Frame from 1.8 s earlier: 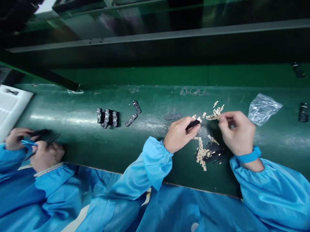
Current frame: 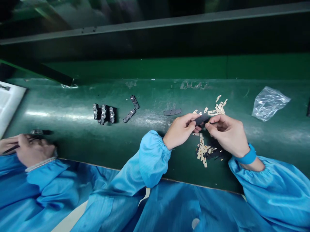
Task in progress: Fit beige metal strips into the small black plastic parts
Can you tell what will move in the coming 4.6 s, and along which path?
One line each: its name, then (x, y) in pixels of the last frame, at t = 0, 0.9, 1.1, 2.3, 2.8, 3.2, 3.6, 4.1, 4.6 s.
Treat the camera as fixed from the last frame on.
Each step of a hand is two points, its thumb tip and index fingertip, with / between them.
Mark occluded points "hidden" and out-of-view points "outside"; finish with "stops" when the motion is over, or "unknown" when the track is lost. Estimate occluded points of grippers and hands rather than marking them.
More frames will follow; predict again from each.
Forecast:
left hand: (195, 123)/(203, 117) (200, 128)/(208, 118) (199, 128)/(209, 118) (199, 129)/(208, 118) (200, 128)/(209, 118) (199, 124)/(201, 118) (199, 123)/(199, 119) (201, 125)/(197, 121) (204, 128)/(199, 124)
right hand: (204, 125)/(209, 126) (204, 125)/(211, 126) (205, 125)/(211, 126) (205, 125)/(211, 126) (206, 125)/(211, 126) (206, 123)/(215, 115) (208, 122)/(209, 119) (206, 125)/(205, 125) (208, 125)/(211, 127)

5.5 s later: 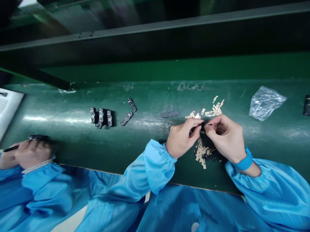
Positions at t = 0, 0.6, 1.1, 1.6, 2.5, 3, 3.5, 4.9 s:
small black plastic part: (201, 126) (200, 125) (202, 126) (200, 127) (201, 132) (201, 130) (203, 122) (279, 54)
small black plastic part: (170, 114) (170, 114) (170, 114) (170, 114) (170, 114) (170, 114) (170, 114) (192, 118)
left hand: (199, 128)/(202, 122) (201, 126)/(197, 122) (202, 128)/(199, 124) (204, 129)/(200, 125) (205, 132)/(202, 126) (204, 130)/(203, 123) (205, 126)/(204, 120) (194, 122)/(198, 120)

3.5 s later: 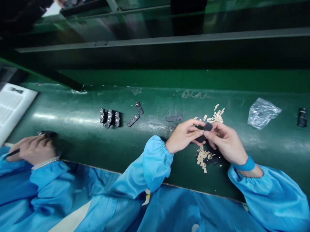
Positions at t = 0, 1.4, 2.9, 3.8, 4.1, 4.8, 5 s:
small black plastic part: (204, 128) (275, 70) stops
small black plastic part: (174, 119) (195, 123) (189, 131) (198, 143) (199, 143) (194, 129) (185, 122)
left hand: (207, 130)/(206, 125) (197, 127)/(201, 124) (202, 134)/(192, 136) (202, 146)/(204, 147) (207, 147)/(203, 146) (195, 127)/(195, 129) (191, 120)/(188, 124)
right hand: (205, 132)/(211, 134) (209, 136)/(210, 137) (199, 136)/(201, 135) (210, 128)/(209, 129) (210, 128)/(209, 130) (205, 132)/(204, 132) (208, 130)/(207, 130)

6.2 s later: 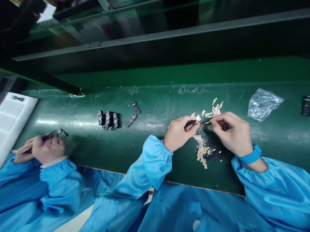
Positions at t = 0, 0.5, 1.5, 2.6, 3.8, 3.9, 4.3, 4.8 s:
small black plastic part: (190, 123) (192, 126) (199, 123) stops
left hand: (197, 126)/(198, 125) (197, 127)/(194, 121) (196, 126)/(201, 123) (199, 131)/(208, 120) (199, 131)/(208, 120) (199, 131)/(208, 120) (199, 132)/(209, 120) (200, 130)/(205, 120)
right hand: (215, 121)/(213, 124) (214, 118)/(214, 124) (204, 127)/(209, 128) (204, 128)/(208, 129) (205, 128)/(208, 130) (205, 128)/(208, 130) (204, 128)/(208, 129) (206, 129)/(207, 126)

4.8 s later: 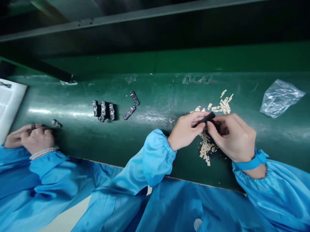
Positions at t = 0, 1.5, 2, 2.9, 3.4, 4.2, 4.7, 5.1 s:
small black plastic part: (206, 119) (210, 122) (211, 122) (211, 121) (208, 123) (210, 127) stops
left hand: (205, 125)/(211, 115) (210, 129)/(207, 123) (206, 125)/(214, 118) (209, 126)/(208, 119) (213, 125)/(208, 119) (212, 129)/(211, 123) (209, 126)/(211, 120) (210, 127)/(211, 122)
right hand: (211, 124)/(213, 121) (214, 124)/(216, 127) (214, 122)/(216, 121) (216, 121)/(220, 124) (218, 120)/(219, 120) (219, 124)/(218, 124) (226, 118)/(228, 118) (222, 121)/(223, 123)

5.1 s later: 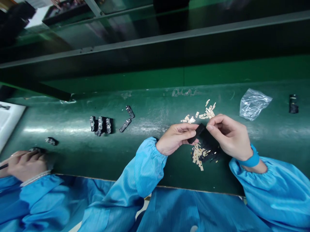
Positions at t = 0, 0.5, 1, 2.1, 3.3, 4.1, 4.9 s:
small black plastic part: (197, 133) (198, 133) (198, 133) (194, 137) (247, 63) stops
small black plastic part: (125, 125) (125, 125) (125, 125) (125, 125) hidden hidden (183, 127)
left hand: (198, 134)/(199, 128) (198, 134)/(200, 128) (198, 136)/(200, 129) (194, 127)/(198, 121) (141, 134)/(141, 125) (172, 115)/(178, 114) (194, 126)/(192, 128)
right hand: (207, 127)/(209, 128) (207, 125)/(208, 127) (206, 125)/(208, 128) (198, 134)/(205, 136) (200, 134)/(201, 135) (196, 135)/(198, 135) (197, 132)/(197, 133)

